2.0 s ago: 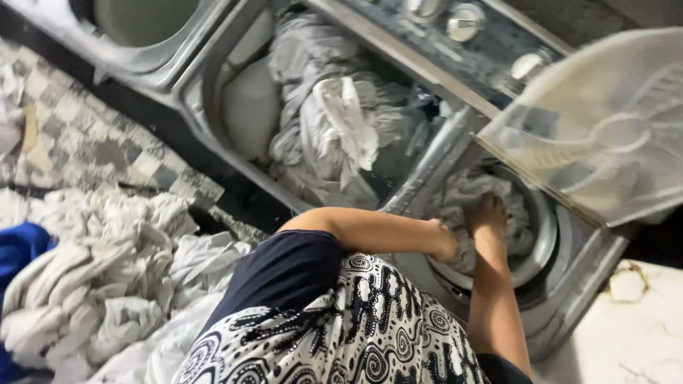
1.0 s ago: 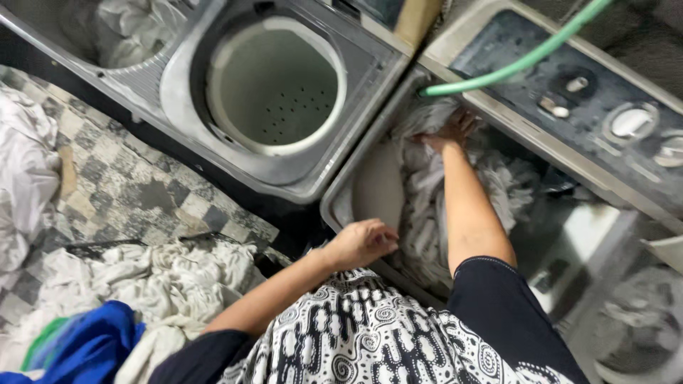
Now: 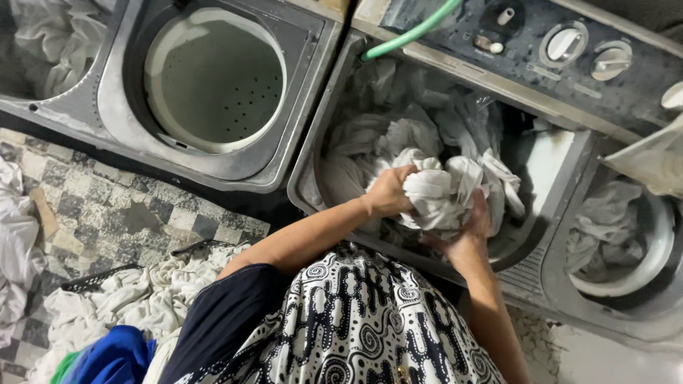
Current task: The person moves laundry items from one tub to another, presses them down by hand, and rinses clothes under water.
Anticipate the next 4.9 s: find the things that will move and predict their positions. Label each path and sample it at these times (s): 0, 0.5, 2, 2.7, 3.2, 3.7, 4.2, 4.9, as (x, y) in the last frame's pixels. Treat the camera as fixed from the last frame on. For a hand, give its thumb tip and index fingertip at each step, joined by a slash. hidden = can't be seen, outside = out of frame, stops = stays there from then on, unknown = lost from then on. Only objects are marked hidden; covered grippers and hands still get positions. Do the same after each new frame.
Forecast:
large wet white sheet: (435, 192) (456, 199) (388, 154) (414, 165) (414, 158) (427, 170) (419, 185) (433, 160)
left hand: (424, 208)/(423, 175) (456, 220)/(467, 180) (483, 197)/(487, 164) (426, 216)/(425, 195) (334, 152)/(332, 133) (369, 123)/(393, 87) (438, 183)/(438, 170) (363, 113)/(366, 97)
right hand: (426, 234)/(473, 195) (373, 204)/(405, 163) (525, 277)/(557, 271) (434, 215)/(459, 191) (409, 156)/(409, 148) (465, 235)/(484, 216) (444, 212)/(448, 205) (403, 143)/(404, 132)

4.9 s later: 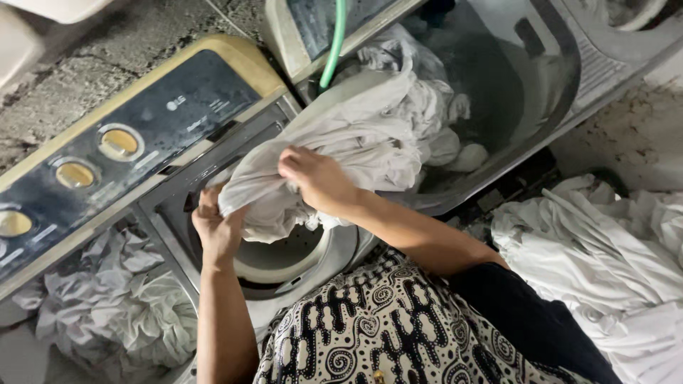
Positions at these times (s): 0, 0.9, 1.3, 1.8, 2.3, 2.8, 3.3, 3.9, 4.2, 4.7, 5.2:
large wet white sheet: (331, 155) (328, 176) (340, 183) (327, 173) (325, 183) (339, 190) (352, 183) (350, 189) (335, 178) (326, 180) (315, 179)
left hand: (249, 199)/(240, 189) (380, 140)/(366, 119) (327, 177)/(318, 164) (284, 181)/(270, 148) (371, 140)/(353, 125) (373, 175)/(374, 160) (392, 112)/(354, 105) (386, 138)/(384, 134) (346, 139)/(324, 115) (307, 148)/(291, 113) (333, 194)/(337, 193)
right hand: (296, 176)/(287, 172) (382, 151)/(374, 157) (373, 164)/(378, 156) (369, 157)/(376, 166) (391, 137)/(365, 151) (387, 136)/(367, 137) (392, 147)/(376, 146) (377, 158)/(376, 143) (335, 179)/(333, 161) (395, 174)/(401, 134) (376, 164)/(374, 146)

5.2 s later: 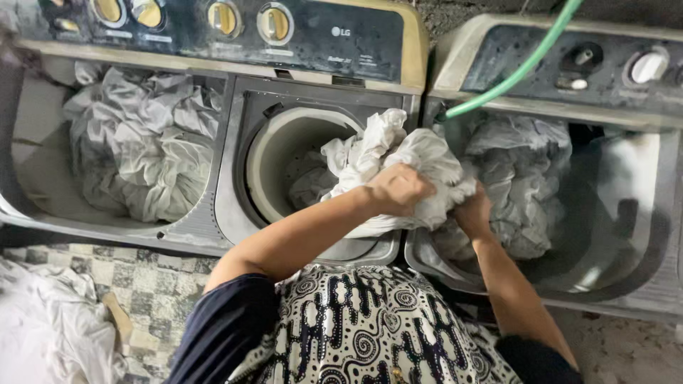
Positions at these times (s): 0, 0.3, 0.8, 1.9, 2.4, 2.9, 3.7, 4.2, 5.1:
large wet white sheet: (400, 171) (392, 174) (386, 171) (415, 183) (400, 177) (386, 167) (389, 192) (400, 193) (412, 191)
left hand: (415, 194)/(419, 196) (356, 211)/(367, 199) (288, 188)/(289, 175) (408, 188)/(430, 157) (374, 163)/(389, 121) (458, 178)/(455, 147) (428, 193)/(434, 172) (472, 155)/(445, 134) (469, 125)/(458, 114)
right hand: (452, 197)/(461, 182) (461, 200)/(471, 177) (412, 203)/(426, 166) (468, 197)/(476, 178) (439, 218)/(475, 174) (447, 175)/(421, 172) (462, 173)/(424, 170) (467, 175)/(437, 167) (479, 183)/(459, 177)

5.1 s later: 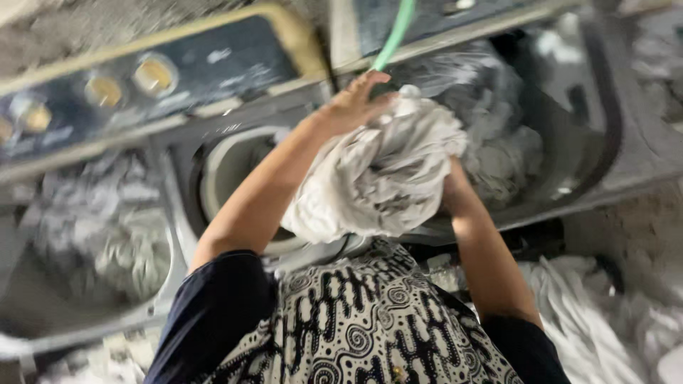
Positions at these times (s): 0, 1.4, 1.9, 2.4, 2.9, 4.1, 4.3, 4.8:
large wet white sheet: (374, 176) (335, 146) (333, 143) (280, 155) (292, 157) (305, 193) stops
large wet white sheet: (486, 123) (486, 123) (486, 123) (486, 123) (486, 123) (482, 108) (463, 113) (465, 116)
left hand: (396, 97)/(386, 88) (311, 183)/(294, 161) (294, 184)/(287, 175) (271, 191)/(240, 164) (245, 223)/(233, 208) (324, 182)/(322, 168) (313, 168)/(306, 152) (367, 152)/(368, 129)
right hand: (436, 145)/(418, 145) (357, 117)/(364, 106) (406, 114)/(412, 102) (289, 153)/(284, 132) (304, 188)/(292, 181) (474, 104)/(493, 75) (486, 63)/(499, 38) (434, 132)/(438, 129)

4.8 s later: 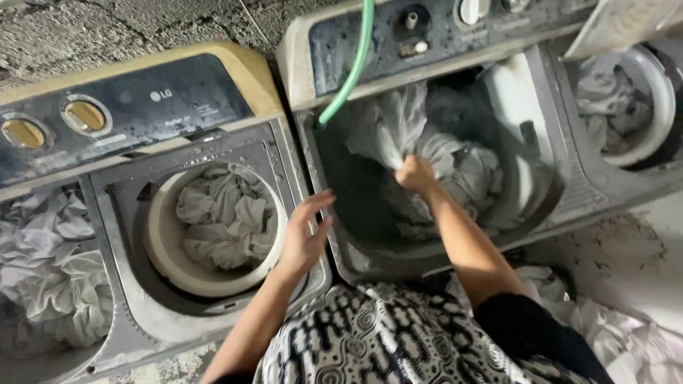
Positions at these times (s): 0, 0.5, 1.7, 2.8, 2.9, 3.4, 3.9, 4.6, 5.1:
large wet white sheet: (427, 160) (424, 211) (312, 218) (373, 226) (343, 207) (377, 223) (377, 226) (362, 234) (397, 268)
left hand: (329, 221)/(328, 199) (411, 231)/(406, 206) (218, 266)/(199, 249) outside outside (26, 105)/outside unknown
right hand: (398, 175)/(402, 172) (404, 257)/(415, 233) (306, 231)/(302, 214) (347, 245)/(333, 227) (318, 231)/(305, 214) (335, 250)/(330, 228) (391, 260)/(382, 223) (442, 232)/(434, 215) (444, 267)/(450, 263)

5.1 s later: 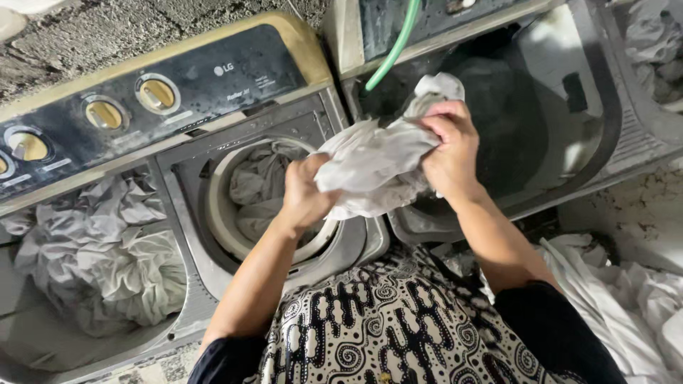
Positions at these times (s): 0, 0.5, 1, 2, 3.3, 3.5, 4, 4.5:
large wet white sheet: (379, 165) (388, 164) (364, 175) (361, 181) (332, 162) (328, 166) (332, 168) (323, 166)
left hand: (345, 192)/(337, 169) (418, 143)/(403, 108) (392, 164)/(392, 153) (361, 183)/(351, 142) (408, 124)/(385, 76) (413, 140)/(388, 104) (399, 139)/(388, 103) (396, 115)/(383, 103)
right hand: (416, 136)/(419, 126) (358, 195)/(349, 175) (413, 154)/(393, 162) (410, 144)/(390, 150) (398, 146)/(389, 137) (421, 144)/(408, 144) (401, 113)/(383, 111) (397, 116)/(378, 116)

